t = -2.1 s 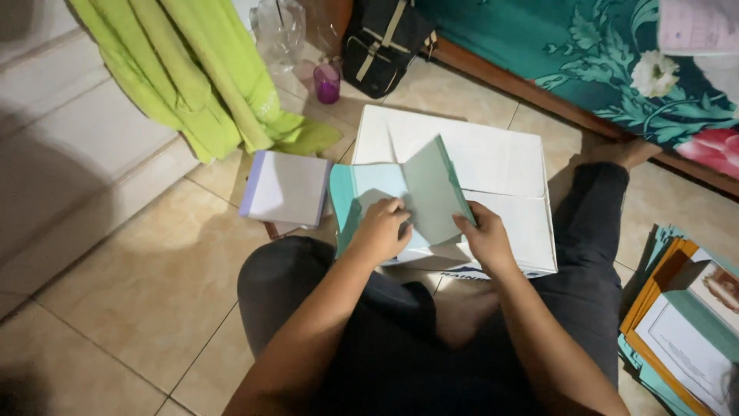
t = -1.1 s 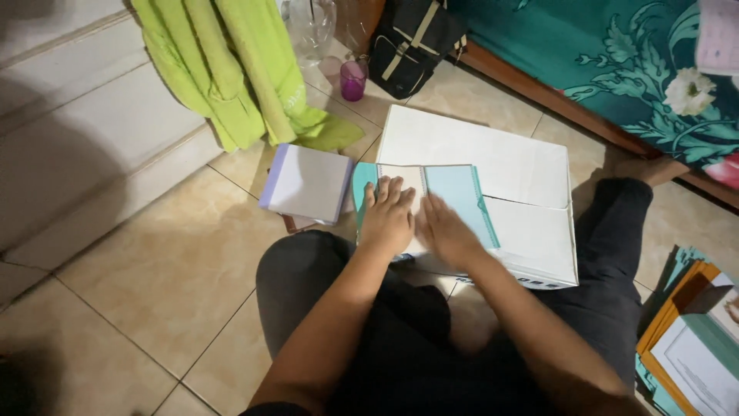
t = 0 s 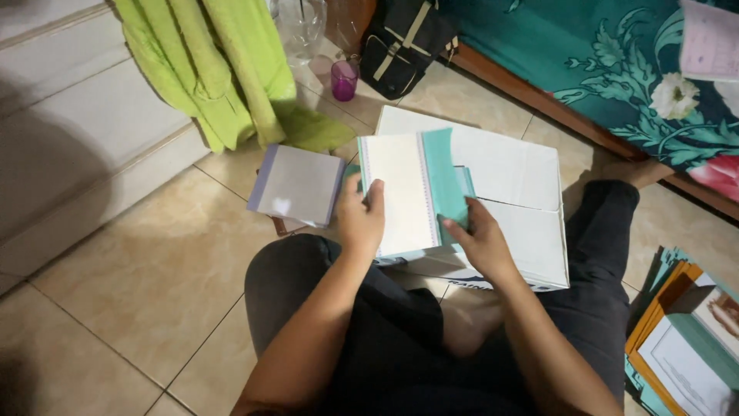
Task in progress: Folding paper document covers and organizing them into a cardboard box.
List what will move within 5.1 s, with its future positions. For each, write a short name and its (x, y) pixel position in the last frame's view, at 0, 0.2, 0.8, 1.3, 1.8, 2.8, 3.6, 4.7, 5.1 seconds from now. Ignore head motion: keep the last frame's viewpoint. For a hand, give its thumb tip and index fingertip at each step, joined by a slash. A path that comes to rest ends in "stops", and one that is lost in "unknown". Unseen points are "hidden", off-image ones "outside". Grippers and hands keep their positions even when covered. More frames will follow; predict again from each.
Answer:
teal and cream paper cover: (406, 192) (408, 214) (400, 211) (409, 214) (531, 180) stops
teal and cream paper cover: (464, 185) (464, 185) (464, 185) (464, 185) (464, 185) (426, 206) (394, 209) (374, 208) (372, 209)
left hand: (384, 184)/(366, 177) (403, 211)/(394, 176) (412, 225)/(404, 204) (427, 232)/(431, 237) (480, 415)/(493, 399) (413, 219)/(420, 213) (397, 221)/(399, 189) (383, 206)/(385, 183) (375, 202)/(377, 179)
right hand: (446, 223)/(464, 201) (448, 233)/(449, 215) (415, 204)/(409, 182) (464, 249)/(445, 210) (546, 196)/(562, 186) (464, 231)/(488, 206) (417, 229)/(442, 204) (398, 216)/(400, 190) (397, 278)/(404, 235)

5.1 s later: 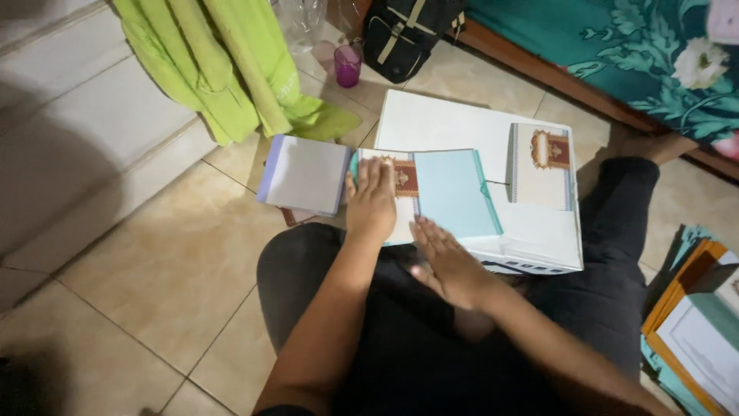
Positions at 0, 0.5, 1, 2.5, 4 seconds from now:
teal and cream paper cover: (387, 196) (407, 190) (427, 168) (548, 171) (548, 171)
teal and cream paper cover: (450, 194) (450, 194) (450, 194) (436, 190) (404, 199)
left hand: (385, 190)/(387, 167) (383, 200)/(364, 198) (399, 186)/(388, 177) (440, 224)/(437, 204) (398, 207)/(400, 180)
right hand: (409, 267)/(415, 223) (416, 241)/(424, 211) (446, 210)/(454, 196) (476, 208)/(478, 197) (430, 208)/(446, 205)

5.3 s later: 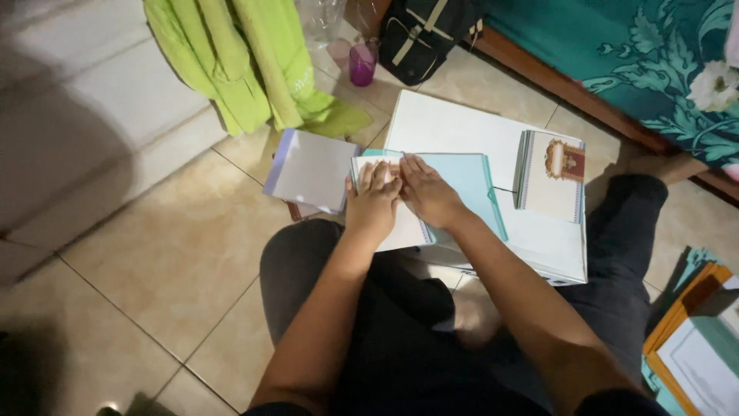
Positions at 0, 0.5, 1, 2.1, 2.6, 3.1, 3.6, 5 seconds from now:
teal and cream paper cover: (390, 202) (392, 198) (392, 196) (550, 179) stops
teal and cream paper cover: (460, 191) (460, 191) (460, 191) (433, 198) (439, 200) (431, 191) (403, 203) (407, 203)
left hand: (397, 201)/(399, 183) (379, 184)/(357, 168) (384, 195)/(360, 183) (456, 237)/(447, 205) (452, 240)/(444, 207) (451, 224)/(437, 208) (423, 216)/(417, 194) (428, 225)/(416, 191)
right hand: (403, 187)/(402, 161) (427, 258)/(427, 235) (431, 246)/(431, 228) (498, 225)/(501, 226) (503, 227)/(513, 210) (494, 216)/(484, 210) (435, 237)/(429, 214) (434, 207)/(440, 206)

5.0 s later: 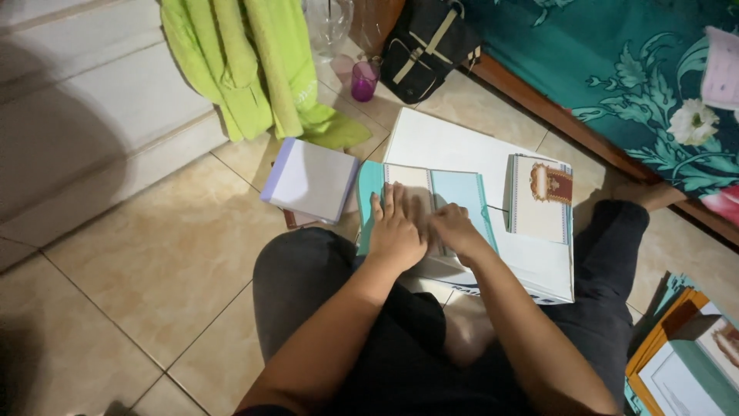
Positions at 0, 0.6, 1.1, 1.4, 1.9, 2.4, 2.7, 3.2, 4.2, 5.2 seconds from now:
teal and cream paper cover: (404, 210) (419, 205) (400, 193) (382, 201) (383, 199) (434, 191) (512, 182) (555, 191) stops
teal and cream paper cover: (462, 199) (462, 199) (462, 199) (462, 199) (462, 199) (462, 199) (462, 199) (462, 199) (441, 209) (412, 207)
left hand: (424, 232)/(414, 199) (448, 247)/(432, 206) (387, 217)/(385, 210) (391, 207)/(394, 182) (390, 203)/(394, 179) (390, 191)/(384, 184) (446, 202)/(435, 182) (455, 237)/(444, 210) (449, 237)/(444, 213) (424, 212)/(418, 188)
right hand: (430, 216)/(435, 216) (458, 227)/(460, 217) (410, 230)/(404, 214) (407, 240)/(408, 220) (406, 251)/(403, 217) (429, 251)/(439, 222) (525, 221)/(522, 212) (519, 226)/(524, 224) (500, 238)/(496, 227) (425, 209)/(429, 181)

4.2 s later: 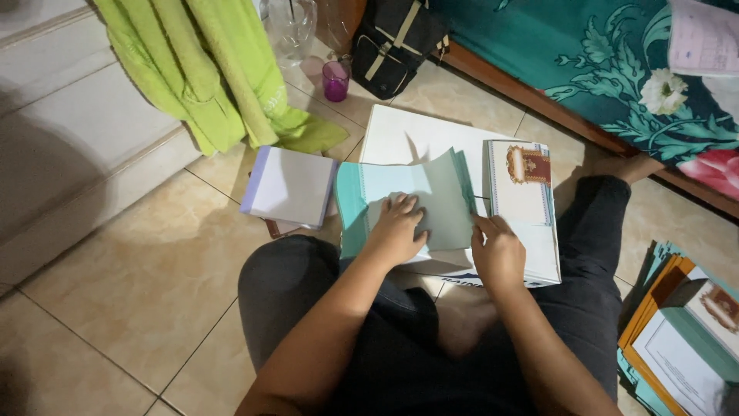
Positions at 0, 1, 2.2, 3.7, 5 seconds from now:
teal and cream paper cover: (413, 208) (387, 207) (424, 207) (376, 210) (524, 180)
teal and cream paper cover: hidden (443, 202) (443, 202) (443, 202) (417, 205)
left hand: (428, 234)/(423, 211) (401, 211)/(394, 188) (398, 230)/(394, 204) (359, 197)/(342, 180) (434, 233)/(421, 206)
right hand: (478, 230)/(474, 220) (404, 208)/(406, 180) (461, 212)/(465, 201) (411, 275)/(410, 247) (466, 225)/(474, 222)

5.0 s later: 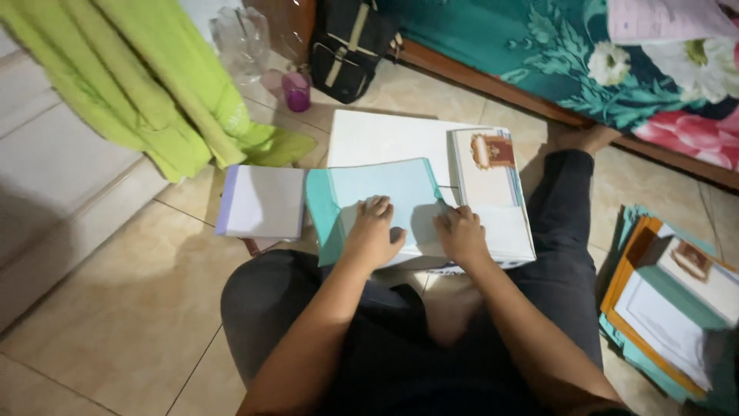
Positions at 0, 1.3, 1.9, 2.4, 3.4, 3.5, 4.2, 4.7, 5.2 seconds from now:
teal and cream paper cover: (381, 208) (351, 214) (359, 211) (357, 207) (321, 209) (313, 203) (339, 195) (381, 196) (355, 198)
teal and cream paper cover: hidden (396, 198) (396, 198) (396, 198) (396, 198) (396, 198) (408, 202) (365, 235) (365, 235)
left hand: (405, 233)/(390, 208) (361, 212)/(363, 191) (359, 211)/(343, 187) (347, 204)/(336, 181) (326, 194)/(326, 193) (328, 197)/(331, 194) (308, 193)/(315, 175) (365, 204)/(364, 206) (361, 227)/(360, 198)
right hand: (437, 221)/(446, 216) (371, 200)/(374, 175) (389, 218)/(402, 203) (394, 212)/(392, 212) (412, 200)/(424, 173) (381, 225)/(372, 191) (441, 215)/(440, 221) (464, 171)/(430, 187) (379, 256)/(372, 217)

